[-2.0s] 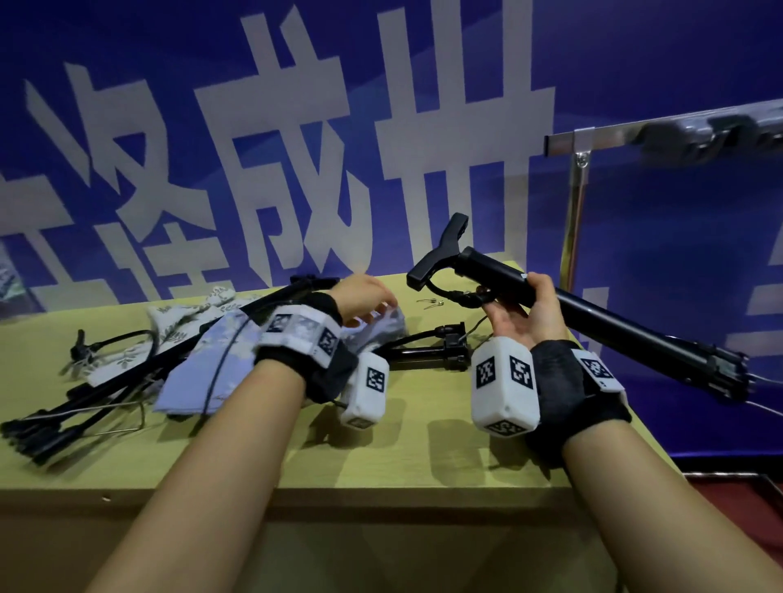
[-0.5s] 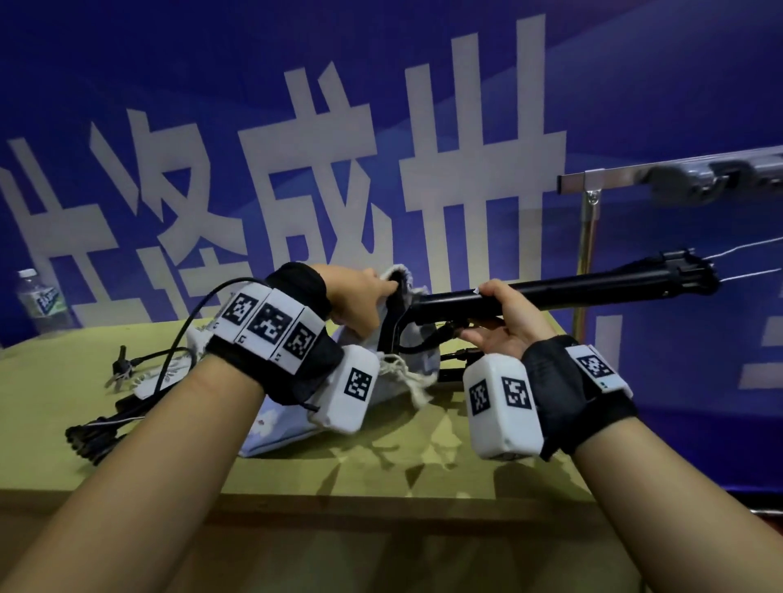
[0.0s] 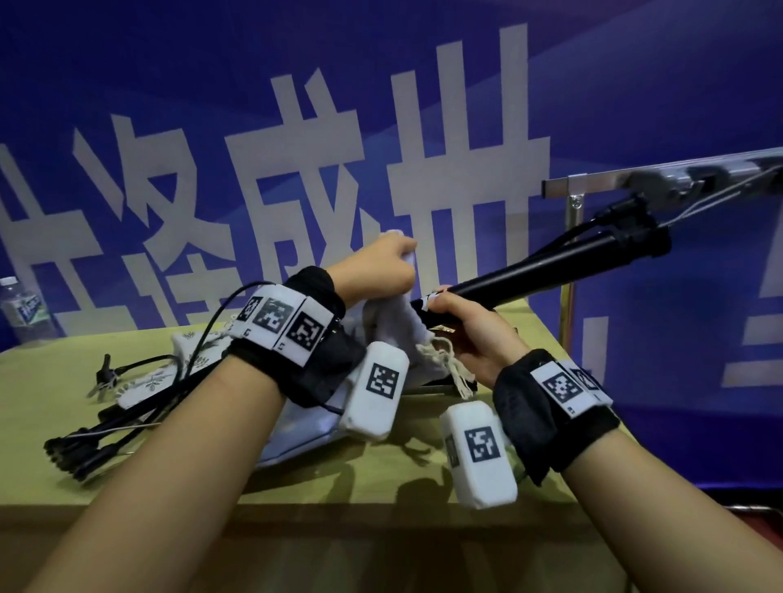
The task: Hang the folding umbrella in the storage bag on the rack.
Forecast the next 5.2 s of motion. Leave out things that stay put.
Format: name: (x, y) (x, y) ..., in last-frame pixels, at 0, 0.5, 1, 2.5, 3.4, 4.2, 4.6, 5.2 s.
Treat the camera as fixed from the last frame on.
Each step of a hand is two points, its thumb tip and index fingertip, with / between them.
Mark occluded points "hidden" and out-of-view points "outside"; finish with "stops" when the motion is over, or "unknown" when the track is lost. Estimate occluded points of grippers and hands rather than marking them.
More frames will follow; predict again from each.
black hand pump with T-handle: (508, 284) (498, 292) (488, 296) outside outside (697, 317) (658, 325) (619, 301)
light blue floral drawstring bag: (321, 416) (323, 429) (337, 436) (502, 311) outside outside (766, 473) (752, 463)
left hand: (394, 275)/(408, 269) (365, 310)/(368, 316) (433, 275)/(430, 280) outside/(629, 7) outside (740, 346)/(731, 340) (693, 358)/(682, 350) (667, 325)/(630, 315)
right hand: (420, 305)/(425, 303) (421, 329)/(421, 305) (428, 335)/(427, 310) (702, 198)/(653, 171) outside outside (759, 344)/(764, 356) (736, 369)/(729, 350)

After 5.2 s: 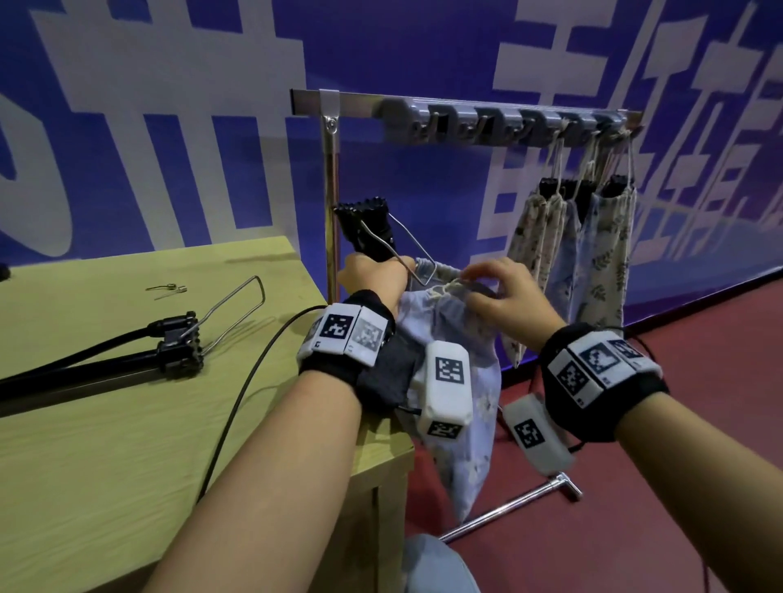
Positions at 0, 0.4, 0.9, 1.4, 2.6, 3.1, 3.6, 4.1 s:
black hand pump with T-handle: (373, 238) (368, 243) (399, 249) (457, 260) (455, 280) (430, 304) (423, 283) (388, 251)
light blue floral drawstring bag: (471, 379) (470, 411) (439, 454) (457, 434) (465, 405) (456, 388) (426, 455) (432, 451)
left hand: (412, 262)/(384, 254) (404, 267)/(385, 267) (434, 286)/(420, 277) (422, 289)/(434, 285) (417, 303)/(424, 307) (396, 255)/(389, 277) (438, 309)/(436, 262) (403, 249)/(393, 229)
right hand: (462, 298)/(457, 281) (425, 301)/(417, 299) (435, 272)/(447, 288) (477, 244)/(483, 261) (467, 257)/(454, 254) (452, 279)/(453, 277) (461, 279)/(467, 278) (428, 308)/(424, 325)

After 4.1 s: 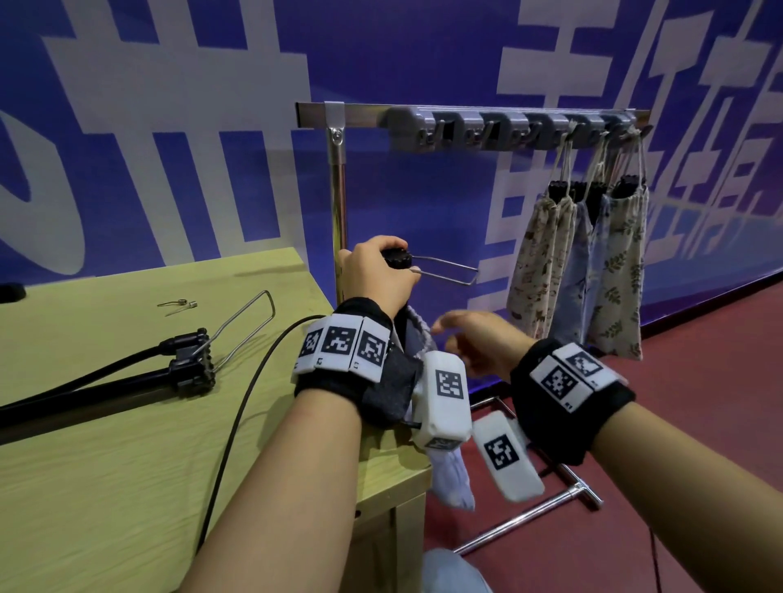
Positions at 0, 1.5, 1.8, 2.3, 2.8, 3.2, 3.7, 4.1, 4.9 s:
black hand pump with T-handle: (396, 260) (410, 316) (400, 288) (420, 313) (430, 300) (437, 304) (440, 311) (439, 322) (468, 317)
light blue floral drawstring bag: (448, 465) (478, 404) (478, 395) (474, 395) (478, 389) (481, 402) (479, 407) (478, 417) (480, 396)
left hand: (412, 259)/(402, 238) (410, 290)/(421, 283) (404, 304)/(403, 269) (380, 278)/(396, 263) (395, 277)/(405, 259) (412, 263)/(411, 258) (406, 262)/(417, 265) (414, 281)/(421, 274) (433, 273)/(437, 253)
right hand: (439, 318)/(436, 334) (491, 290)/(490, 295) (492, 288)/(499, 289) (511, 283)/(513, 296) (526, 300)/(511, 270) (512, 285)/(510, 270) (502, 266)/(503, 281) (506, 291)/(496, 299) (503, 296)/(490, 273)

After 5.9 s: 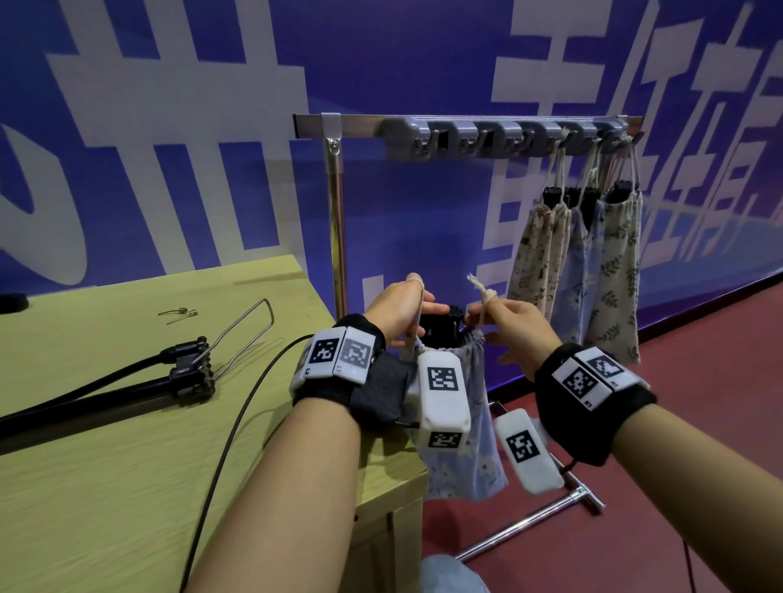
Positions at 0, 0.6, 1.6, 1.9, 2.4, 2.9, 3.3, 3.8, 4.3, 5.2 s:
black hand pump with T-handle: (443, 328) (432, 334) (440, 342) (449, 349) (439, 351) (429, 352) (437, 348) (503, 273) (537, 185) (510, 196)
light blue floral drawstring bag: (472, 422) (476, 422) (474, 445) (463, 470) (458, 477) (458, 467) (477, 420) (501, 364) (543, 255) (497, 282)
left hand: (414, 273)/(434, 295) (411, 289)/(430, 299) (422, 319)/(434, 325) (414, 328)/(431, 337) (428, 313)/(439, 341) (417, 308)/(429, 300) (440, 293)/(450, 298) (508, 206)/(522, 220) (524, 157)/(543, 132) (454, 213)/(467, 199)
right hand: (484, 285)/(463, 308) (476, 287)/(450, 304) (467, 298)/(450, 316) (464, 304)/(449, 318) (460, 305)/(442, 323) (457, 318)/(444, 325) (467, 297)/(451, 300) (509, 244)/(498, 243) (546, 153)/(534, 162) (522, 238)/(510, 244)

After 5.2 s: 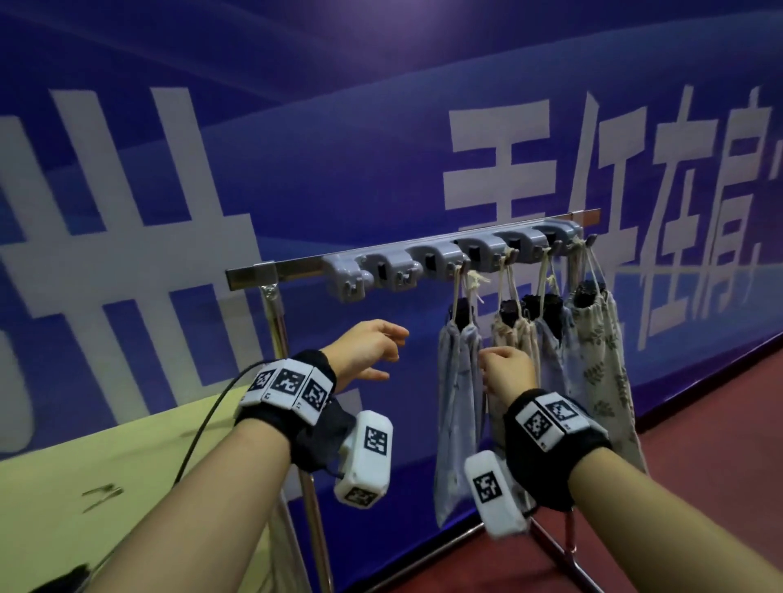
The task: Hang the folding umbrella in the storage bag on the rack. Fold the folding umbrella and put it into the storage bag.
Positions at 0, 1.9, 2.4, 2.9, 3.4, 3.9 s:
black hand pump with T-handle: (61, 582) (61, 582) outside outside outside outside
left hand: (391, 354)/(407, 335) outside outside outside outside outside
right hand: (480, 362)/(468, 370) outside/(9, 573) (81, 565)/(57, 562) (70, 510)/(48, 506) (108, 454)/(86, 431) (128, 484)/(106, 491)

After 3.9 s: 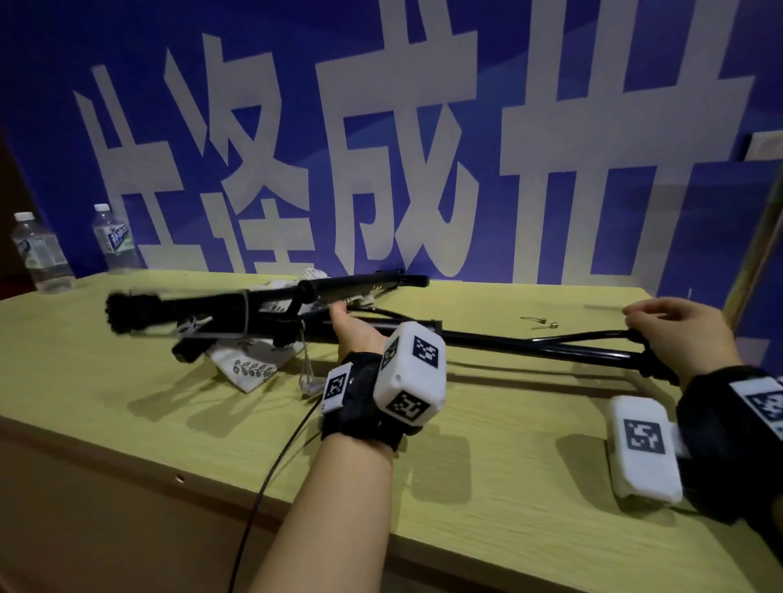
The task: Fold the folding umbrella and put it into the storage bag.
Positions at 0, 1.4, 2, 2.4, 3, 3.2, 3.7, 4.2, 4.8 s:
black hand pump with T-handle: (443, 339) (442, 360) (440, 358) (468, 369) stops
black hand pump with T-handle: (288, 295) (316, 312) (270, 182) (394, 73) (429, 179) (456, 188) (496, 148) (543, 190) (504, 274)
white leaf-print drawstring bag: (254, 352) (280, 321) stops
left hand: (355, 294)/(373, 305) (313, 332)/(291, 315) (283, 192)/(269, 208) (399, 128)/(410, 118) (502, 196)/(512, 191) (510, 212)/(529, 206) (501, 115)/(534, 126) (403, 134)/(410, 145) (408, 256)/(402, 264)
right hand: (625, 315)/(618, 312) (663, 334)/(671, 317) (669, 322)/(675, 310) (600, 263)/(586, 270) (767, 157)/(702, 196) (727, 165)/(702, 191) outside outside (718, 295)/outside

